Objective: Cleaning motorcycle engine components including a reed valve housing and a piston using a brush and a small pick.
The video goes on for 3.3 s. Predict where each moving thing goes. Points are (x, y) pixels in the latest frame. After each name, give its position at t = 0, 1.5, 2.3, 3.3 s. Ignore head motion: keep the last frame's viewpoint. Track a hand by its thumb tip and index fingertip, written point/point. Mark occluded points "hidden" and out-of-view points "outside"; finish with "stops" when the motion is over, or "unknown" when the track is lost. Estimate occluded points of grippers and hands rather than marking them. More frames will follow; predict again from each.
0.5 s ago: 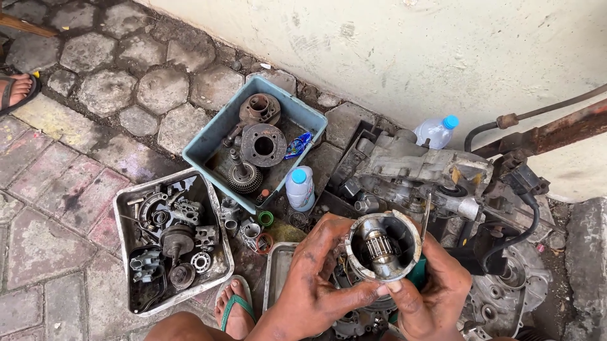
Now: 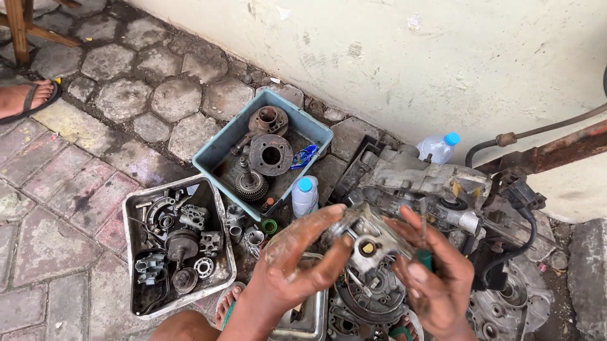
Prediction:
metal piston with needle bearing: (372, 242) (372, 259) (367, 241) (382, 262)
green-handled pick screwdriver: (423, 249) (399, 253) (418, 249) (420, 260)
left hand: (345, 242)/(349, 240) (363, 279)/(374, 261) (371, 278)/(355, 219) (389, 293)/(383, 225)
right hand: (412, 265)/(419, 219) (370, 278)/(382, 230) (386, 272)/(393, 217) (391, 287)/(397, 227)

